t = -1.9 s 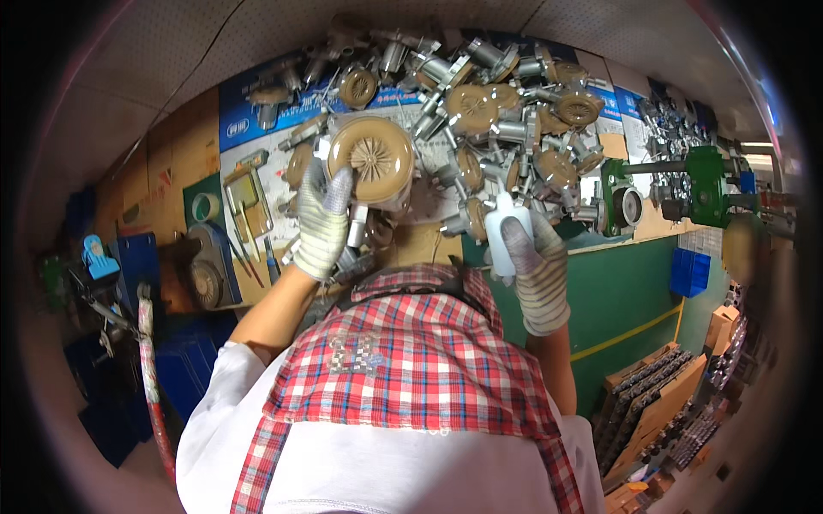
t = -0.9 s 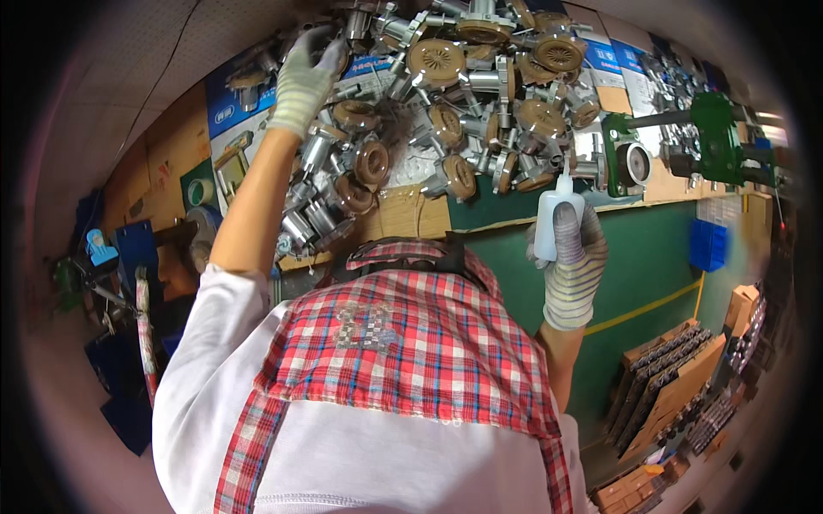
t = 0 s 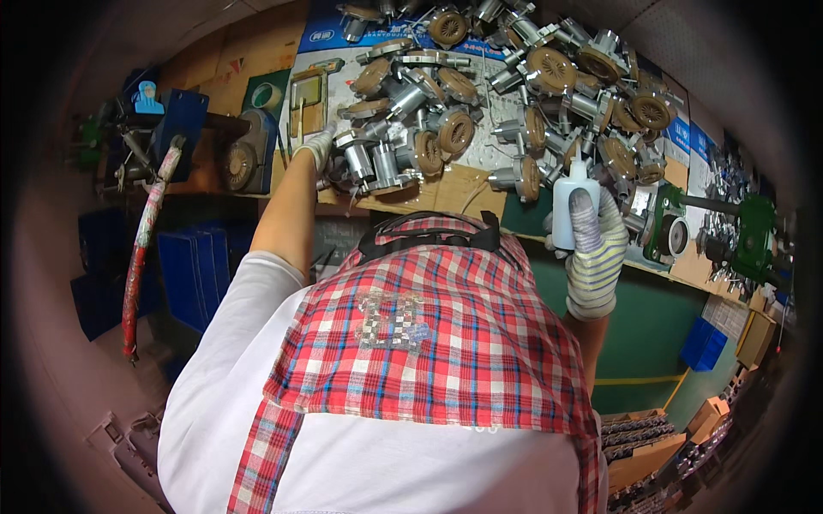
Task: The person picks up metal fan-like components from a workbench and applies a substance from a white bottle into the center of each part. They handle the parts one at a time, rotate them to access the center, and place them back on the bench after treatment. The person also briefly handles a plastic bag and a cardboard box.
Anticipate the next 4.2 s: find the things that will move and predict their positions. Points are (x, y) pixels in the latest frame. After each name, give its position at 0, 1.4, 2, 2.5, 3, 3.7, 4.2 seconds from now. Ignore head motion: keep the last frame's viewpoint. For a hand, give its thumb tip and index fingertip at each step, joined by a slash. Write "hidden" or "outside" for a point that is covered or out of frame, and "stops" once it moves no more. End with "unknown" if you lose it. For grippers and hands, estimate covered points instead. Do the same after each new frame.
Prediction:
white squeeze bottle: (575, 208) (422, 170) (423, 169) (439, 179) (486, 190) (658, 241) (646, 214)
metal pump with brown impeller: (352, 161) (354, 114) (362, 122) (386, 131) (440, 139) (568, 128) (566, 131)
left hand: (333, 126)/(339, 146) (341, 119)/(351, 104) (349, 129)/(354, 111) (367, 135)/(369, 119) (404, 135)/(403, 124) (565, 116)/(537, 98) (356, 131)/(332, 122)
right hand: (579, 188)/(569, 185) (403, 169)/(422, 152) (403, 170)/(415, 159) (422, 175)/(436, 169) (471, 180)/(478, 173) (674, 226)/(653, 226) (661, 199)/(641, 191)

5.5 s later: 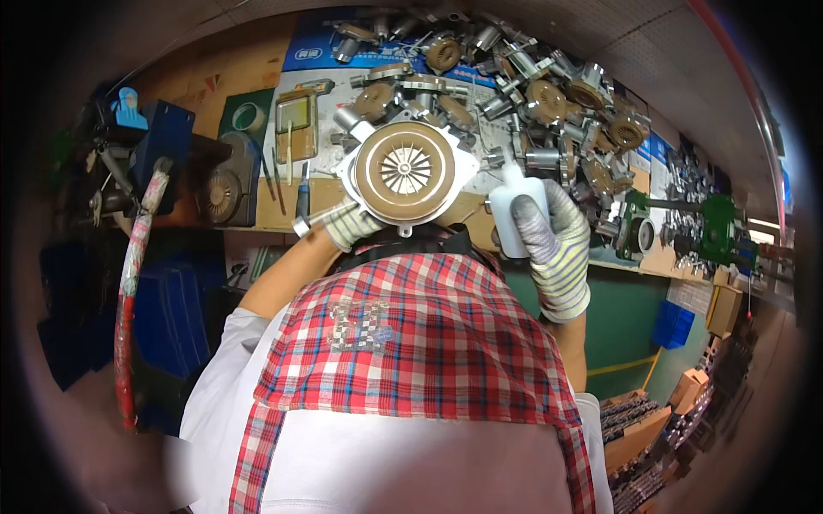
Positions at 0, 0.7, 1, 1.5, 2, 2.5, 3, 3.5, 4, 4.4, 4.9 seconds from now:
white squeeze bottle: (518, 213) (477, 222) (477, 225) (481, 222) (485, 217) (490, 213) (530, 191) (618, 244) (645, 297) (648, 269) (591, 212)
metal pump with brown impeller: (404, 168) (422, 179) (429, 186) (429, 185) (433, 182) (439, 179) (408, 115) (600, 112) (590, 133) stops
left hand: (411, 193)/(424, 149) (418, 209)/(418, 160) (421, 220)/(421, 163) (418, 214)/(419, 163) (420, 215)/(418, 162) (425, 203)/(426, 163) (421, 156)/(431, 135) (582, 126)/(578, 106) (591, 133)/(606, 137) (572, 89)/(577, 72) (379, 227)/(376, 203)
right hand: (515, 199)/(508, 188) (463, 222)/(474, 210) (464, 226)/(473, 210) (466, 221)/(475, 205) (472, 215)/(482, 200) (481, 217)/(478, 203) (524, 178)/(519, 180) (624, 229)/(611, 231) (655, 287)/(642, 286) (661, 258)/(643, 257) (598, 196)/(584, 192)

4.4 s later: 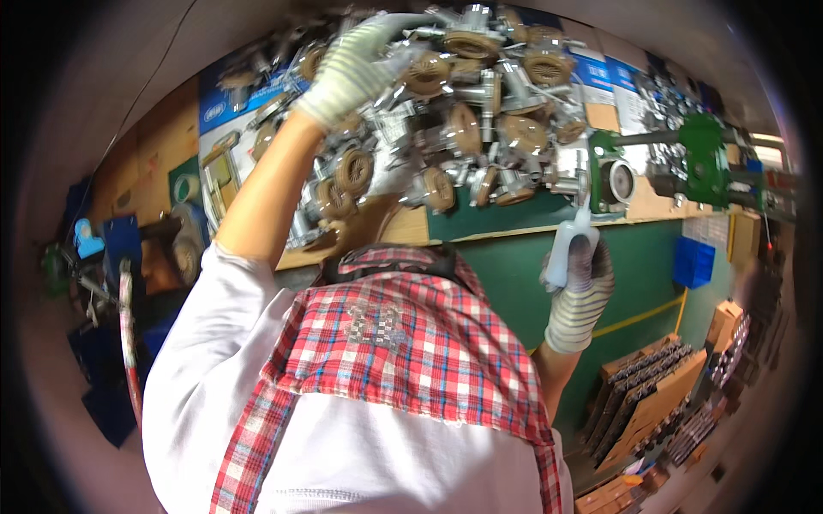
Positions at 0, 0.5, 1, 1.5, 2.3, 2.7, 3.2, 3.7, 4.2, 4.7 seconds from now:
white squeeze bottle: (571, 251) (437, 212) (311, 251) (309, 262) (326, 260) (327, 256) (482, 262) (565, 301) (559, 271) (437, 240)
metal pump with brown impeller: (306, 231) (300, 229) (243, 229) (244, 242) (264, 240) (271, 229) (329, 61) (501, 64) (506, 55) (506, 55)
left hand: (411, 53)/(415, 28) (311, 255)/(302, 233) (227, 217)/(245, 209) (231, 228)/(238, 216) (245, 225)/(252, 211) (246, 216)/(260, 204) (305, 59)/(314, 60) (508, 43)/(479, 35) (350, 59)/(339, 53) (338, 198)/(315, 188)
right hand: (584, 235)/(568, 232) (427, 193)/(431, 184) (294, 247)/(310, 233) (291, 265)/(306, 246) (302, 265)/(329, 239) (306, 252)/(327, 236) (486, 243)/(484, 242) (581, 285)/(566, 283) (573, 256)/(557, 249) (431, 218)/(433, 211)

